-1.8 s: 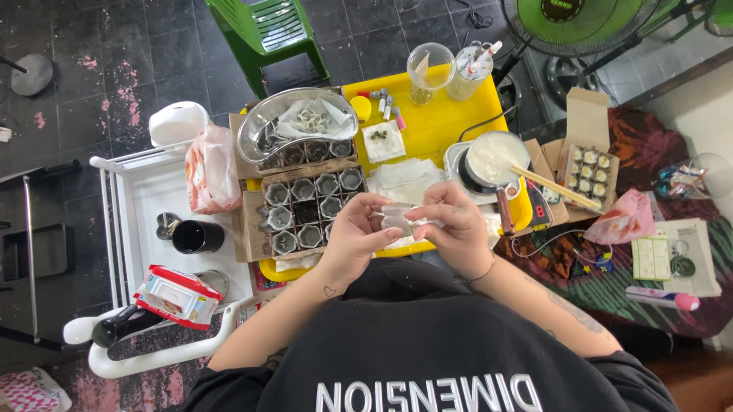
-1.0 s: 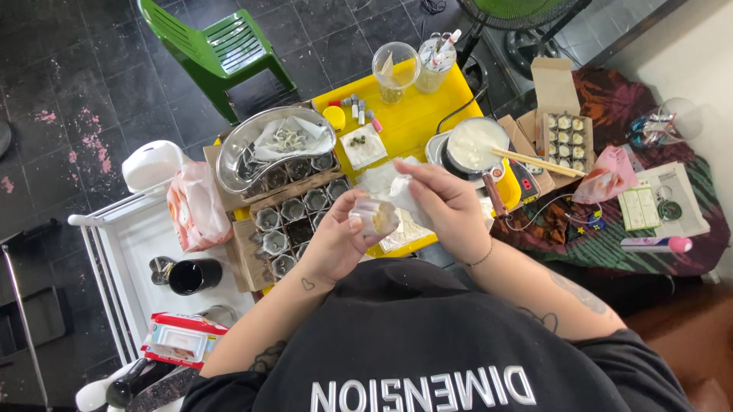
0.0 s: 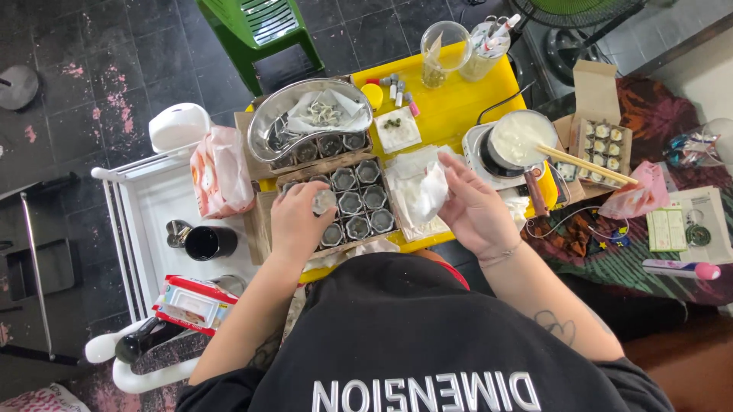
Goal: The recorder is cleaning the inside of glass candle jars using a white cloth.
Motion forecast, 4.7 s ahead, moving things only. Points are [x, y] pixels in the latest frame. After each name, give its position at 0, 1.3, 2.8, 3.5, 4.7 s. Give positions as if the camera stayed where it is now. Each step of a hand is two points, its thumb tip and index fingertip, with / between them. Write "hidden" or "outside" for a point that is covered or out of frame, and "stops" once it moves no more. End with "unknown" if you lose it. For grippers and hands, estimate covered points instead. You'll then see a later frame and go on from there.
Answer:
white cloth: [431, 192] [456, 225] [477, 214] [548, 199] [563, 187]
small faceted glass candle jar: [331, 233] [339, 233] [421, 194] [522, 145] [568, 125]
left hand: [335, 210]/[326, 187] [346, 245]/[322, 231] [386, 203]/[397, 182] [486, 170]/[478, 143] [520, 138]/[514, 131]
right hand: [453, 174]/[441, 157] [464, 212]/[453, 203] [478, 197]/[467, 192] [533, 178]/[519, 149] [551, 166]/[538, 139]

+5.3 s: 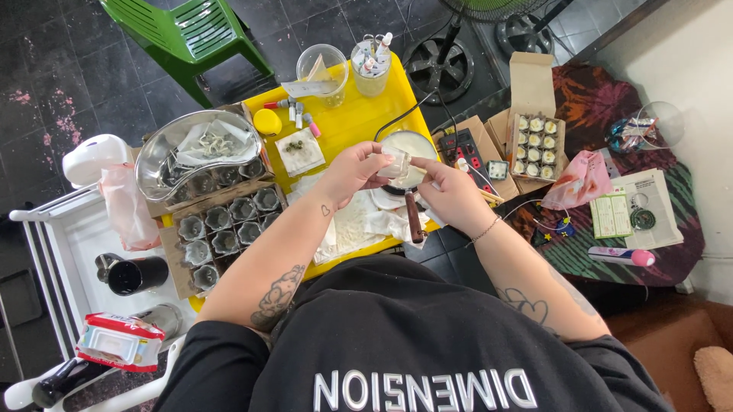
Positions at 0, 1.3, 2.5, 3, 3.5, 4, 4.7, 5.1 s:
white cloth: [433, 213] [437, 219] [441, 204] [437, 205] [434, 205] [431, 206] [450, 195] hidden
small faceted glass candle jar: [393, 164] [381, 157] [380, 151] [367, 162] [365, 163] [386, 157] [390, 157] [371, 158]
left hand: [388, 156]/[392, 156] [375, 146]/[384, 151] [368, 136]/[378, 144] [352, 142]/[371, 159] [351, 143]/[371, 162] [374, 149]/[384, 149] [389, 167]/[385, 141] [352, 147]/[369, 150]
right hand: [422, 190]/[411, 162] [428, 191]/[420, 156] [429, 181]/[412, 156] [438, 193]/[431, 151] [452, 209]/[428, 171] [419, 179]/[406, 159] [434, 169]/[410, 152] [428, 196]/[412, 167]

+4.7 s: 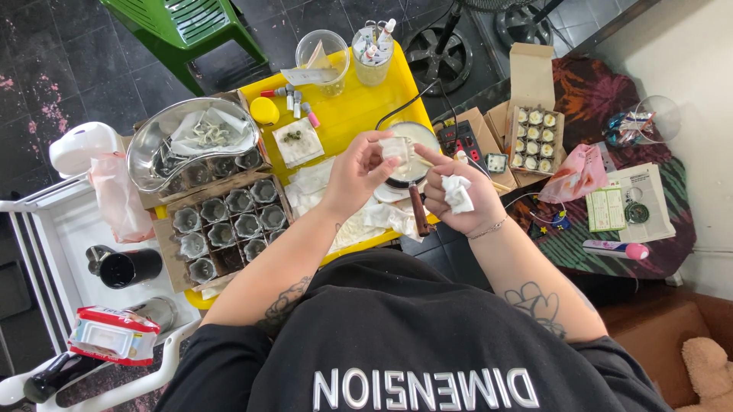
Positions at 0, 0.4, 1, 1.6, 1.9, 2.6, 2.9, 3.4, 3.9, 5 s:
white cloth: [457, 193] hidden hidden [359, 202] [339, 216] [349, 213] [363, 207] [369, 208] [376, 217] [363, 220]
small faceted glass candle jar: [396, 153] [377, 154] [363, 166] [350, 202] [332, 216] [338, 213] [345, 210] [346, 209] [350, 217] [341, 223]
left hand: [396, 164]/[391, 138] [358, 143]/[375, 146] [344, 152]/[376, 157] [356, 227]/[346, 189] [336, 225]/[335, 197] [352, 236]/[337, 187] [356, 238]/[331, 179] [360, 234]/[334, 180] [370, 242]/[345, 179] [351, 245]/[330, 200]
right hand: [441, 167]/[416, 149] [433, 194]/[417, 164] [458, 202]/[442, 169] [366, 199]/[344, 177] [347, 217]/[329, 203] [362, 215]/[357, 178] [354, 223]/[350, 192] [381, 187]/[358, 186] [370, 216]/[359, 202] [360, 233]/[370, 222]

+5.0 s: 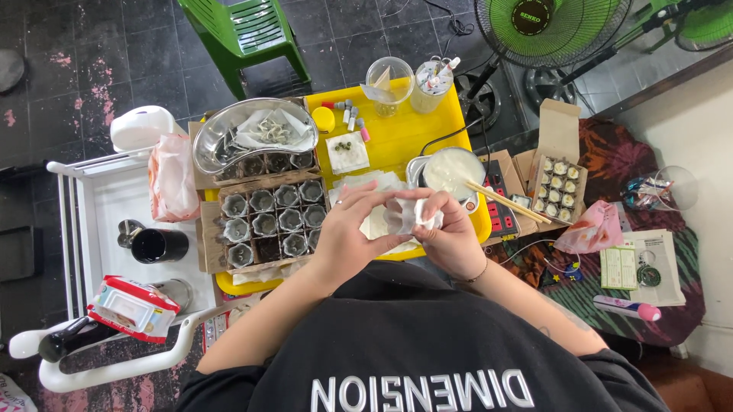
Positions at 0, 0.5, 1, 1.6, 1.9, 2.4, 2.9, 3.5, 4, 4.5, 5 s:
white cloth: [421, 216] [424, 221] [431, 221] [421, 229] [423, 221] [435, 212] [432, 214] [448, 186] [418, 207] [407, 214] [425, 200]
small faceted glass candle jar: [400, 216] [399, 227] [400, 228] [395, 225] [395, 224] [392, 209] [401, 212] [403, 220] [397, 200] [397, 194] [397, 194]
left hand: [404, 239]/[392, 193] [400, 245]/[398, 213] [392, 247]/[400, 206] [399, 248]/[392, 204] [403, 253]/[395, 207] [391, 227]/[397, 195] [406, 233]/[402, 197] [396, 234]/[406, 199] [380, 198]/[397, 186] [389, 204]/[395, 186] [386, 203]/[393, 186]
right hand: [417, 228]/[429, 218] [411, 217]/[428, 212] [424, 221]/[421, 175] [401, 252]/[414, 201] [406, 248]/[394, 195] [443, 209]/[414, 179] [420, 218]/[404, 174] [445, 178]/[421, 153] [426, 209]/[421, 154] [390, 218]/[410, 163] [412, 201]/[405, 167]

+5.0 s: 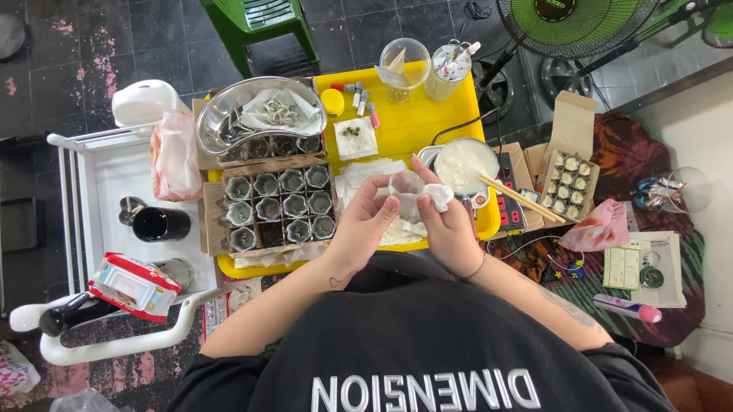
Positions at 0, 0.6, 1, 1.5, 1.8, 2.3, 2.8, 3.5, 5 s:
white cloth: [435, 198] [444, 193] [436, 207] [460, 189] [451, 201] [448, 211] [456, 181] [420, 209] [403, 222]
small faceted glass candle jar: [407, 190] [396, 194] [415, 186] [421, 190] [413, 194] [410, 201] [409, 214] [402, 218] [275, 237]
left hand: [395, 199]/[402, 181] [374, 186]/[405, 178] [404, 203]/[409, 172] [414, 208]/[412, 172] [415, 209]/[412, 179] [415, 224]/[408, 185] [411, 241]/[409, 196] [416, 236]/[404, 204] [260, 228]/[240, 221]
right hand: [421, 198]/[415, 162] [455, 185]/[439, 144] [419, 210]/[436, 150] [454, 180]/[428, 155] [440, 193]/[427, 159] [422, 210]/[421, 166] [444, 183]/[461, 146] [412, 219]/[420, 211] [399, 219]/[392, 216]

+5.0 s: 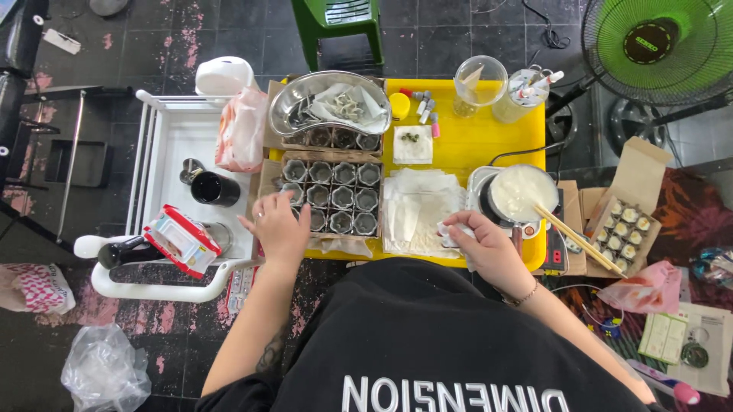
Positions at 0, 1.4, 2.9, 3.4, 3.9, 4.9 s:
white cloth: [455, 235] [478, 241] [552, 253] [558, 244] [547, 245] [558, 244]
small faceted glass candle jar: [294, 171] [304, 169] [517, 203] [563, 203] [549, 206] [541, 193]
left hand: [310, 210]/[293, 199] [313, 185]/[290, 166] [506, 218]/[506, 191] [550, 217]/[547, 191] [537, 221]/[540, 193] [521, 176]/[523, 179]
right hand: [452, 231]/[444, 226] [472, 239]/[465, 232] [544, 254]/[536, 236] [548, 248]/[561, 231] [540, 245]/[551, 230] [564, 245]/[558, 234]

